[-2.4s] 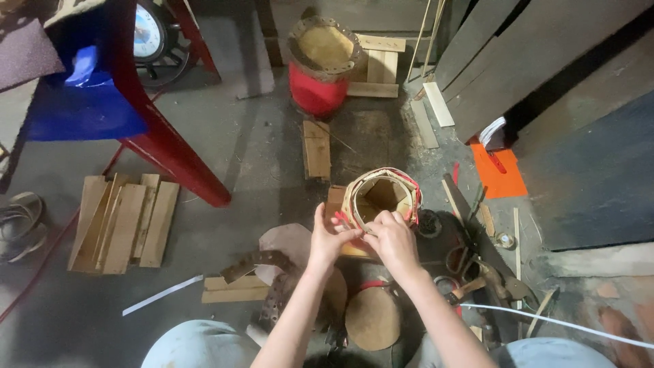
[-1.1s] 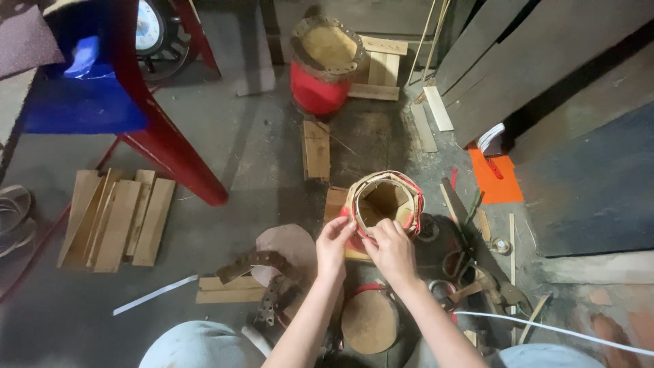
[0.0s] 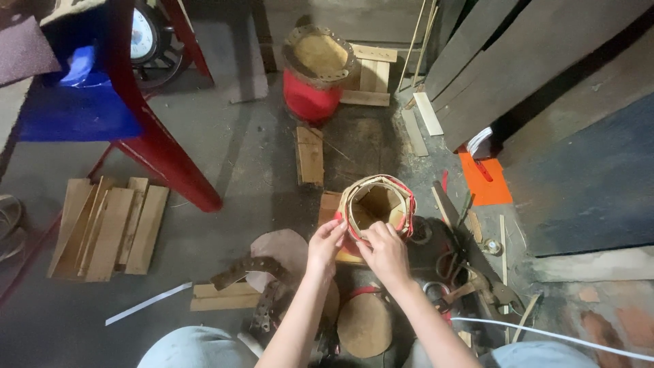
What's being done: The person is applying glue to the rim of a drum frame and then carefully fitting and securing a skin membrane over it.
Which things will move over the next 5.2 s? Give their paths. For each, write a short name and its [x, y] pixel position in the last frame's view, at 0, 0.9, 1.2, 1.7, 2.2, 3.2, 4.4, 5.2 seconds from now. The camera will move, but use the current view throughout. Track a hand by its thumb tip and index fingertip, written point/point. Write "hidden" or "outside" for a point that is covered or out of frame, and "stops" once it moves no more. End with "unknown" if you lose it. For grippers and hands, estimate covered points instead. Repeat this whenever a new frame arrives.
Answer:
left hand: [347, 222]/[338, 221] [351, 225]/[336, 219] [332, 219]/[333, 222] [333, 220]/[332, 226] [330, 224]/[331, 230] [332, 229]/[335, 223] [345, 230]/[341, 227] [344, 231]/[341, 227]

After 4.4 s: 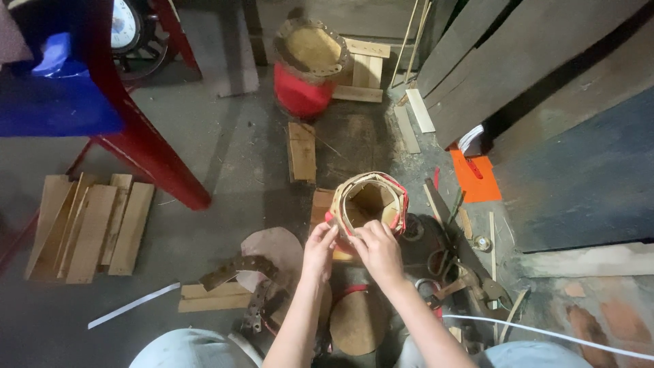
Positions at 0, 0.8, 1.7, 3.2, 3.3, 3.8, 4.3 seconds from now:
perforated hide strip: [335, 202] [336, 204] [335, 205] [339, 224] [339, 225] [344, 227] [336, 210]
right hand: [350, 239]/[355, 234] [365, 241]/[363, 234] [418, 224]/[416, 217] [334, 204]/[334, 200] [334, 204]/[335, 201] [335, 205]/[335, 201] [403, 166]/[398, 150]

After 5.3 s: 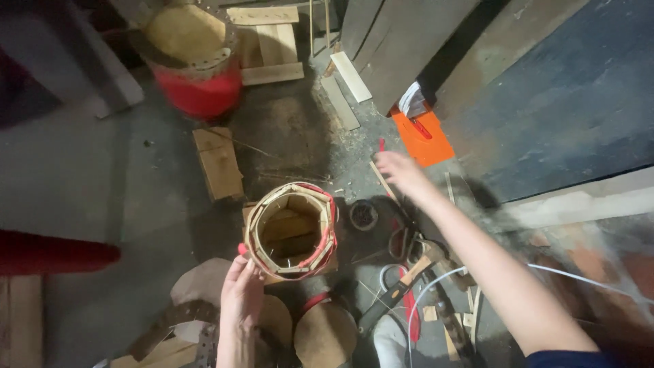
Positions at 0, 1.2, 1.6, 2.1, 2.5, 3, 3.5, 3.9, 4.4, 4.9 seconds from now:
white tape roll: [394, 279] [394, 279] [391, 281] [393, 261] [377, 278] [351, 272] [320, 278] [303, 303] [285, 339] [281, 332]
left hand: [252, 263]/[252, 260] [245, 264]/[247, 257] [246, 263]/[246, 260] [254, 257]/[251, 254] [259, 256]/[255, 253] [254, 260]/[256, 252] [233, 266]/[230, 259] [316, 350]/[317, 324] [294, 357]/[301, 340] outside/[292, 334]
right hand: [384, 163]/[377, 157] [398, 241]/[398, 236] [388, 268]/[387, 263] [402, 252]/[406, 250] [378, 252]/[371, 243] [370, 252]/[367, 235] [342, 256]/[340, 239] [333, 268]/[322, 253] [314, 331]/[299, 310] [309, 340]/[306, 291]

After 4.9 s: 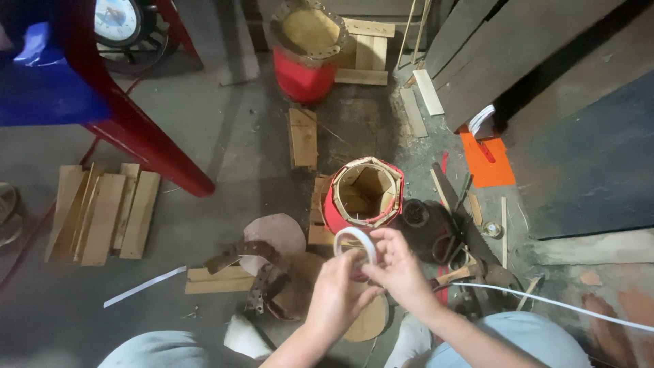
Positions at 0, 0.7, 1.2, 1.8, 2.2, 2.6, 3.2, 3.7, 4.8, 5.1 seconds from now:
white tape roll: [355, 249] [339, 253] [342, 261] [329, 260] [330, 266] [326, 261] [330, 265] [355, 301] [272, 226] [272, 226]
small piece of white tape: hidden hidden hidden hidden hidden [353, 268] [356, 273] [404, 236] [408, 235] [410, 227]
left hand: [376, 291]/[361, 255] [351, 285]/[360, 262] [348, 274]/[360, 268] [349, 282]/[351, 269] [351, 280]/[348, 276] [342, 279]/[341, 277] [349, 281]/[347, 290] [366, 325]/[364, 320] [318, 202]/[309, 200] [324, 202]/[320, 199]
right hand: [366, 271]/[370, 235] [356, 277]/[363, 267] [366, 268]/[366, 267] [357, 276]/[355, 266] [358, 276]/[359, 273] [362, 270]/[363, 264] [360, 274]/[359, 273] [400, 241]/[395, 230] [416, 242]/[413, 236] [417, 232]/[413, 229]

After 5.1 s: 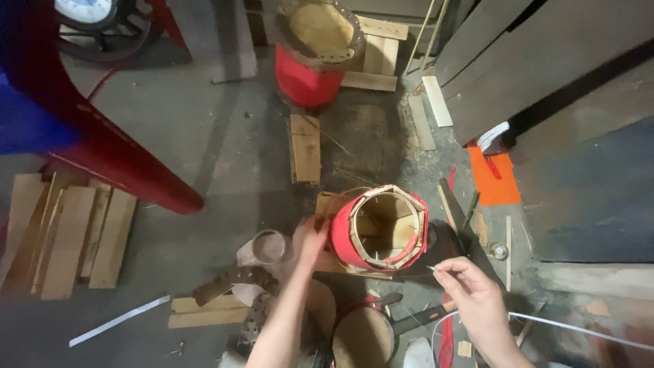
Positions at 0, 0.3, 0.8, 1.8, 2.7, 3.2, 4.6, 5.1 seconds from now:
perforated hide strip: [358, 272] [360, 272] [360, 271] [372, 279] [446, 236] [397, 277] [301, 336] [297, 308]
small piece of white tape: [432, 269] [442, 264] [472, 233] hidden [577, 214] [532, 224] [429, 258] [425, 275]
left hand: [327, 222]/[322, 218] [323, 223]/[326, 216] [325, 222]/[324, 216] [326, 211]/[328, 209] [495, 318]/[505, 261] [433, 332]/[450, 314] outside/[374, 340] outside/[393, 359]
right hand: [441, 276]/[435, 271] [449, 275]/[446, 265] [450, 247]/[464, 235] [438, 251]/[479, 240] [542, 242]/[569, 211] [509, 265]/[532, 218] [452, 305]/[430, 262] [392, 352]/[425, 279]

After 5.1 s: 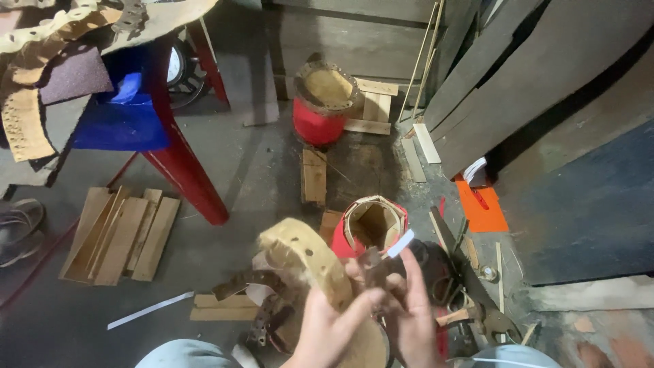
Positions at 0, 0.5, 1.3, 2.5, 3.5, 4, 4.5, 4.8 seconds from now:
perforated hide strip: [310, 256] [335, 239] [282, 235] [294, 216] [311, 227] [312, 234] [311, 245] [297, 243]
small piece of white tape: [401, 243] [388, 218] [391, 281] hidden [363, 268] [350, 250] [343, 252] [337, 252]
left hand: [375, 301]/[372, 275] [361, 309]/[373, 291] [338, 293]/[346, 281] [337, 299]/[350, 268] [340, 292]/[342, 278] [347, 299]/[344, 276] [338, 300]/[335, 279] [339, 293]/[336, 269]
right hand: [377, 297]/[402, 249] [384, 281]/[390, 226] [390, 332]/[395, 273] [394, 315]/[393, 286] [381, 283]/[366, 274] [368, 291]/[360, 256] [357, 312]/[351, 257] [349, 299]/[347, 263]

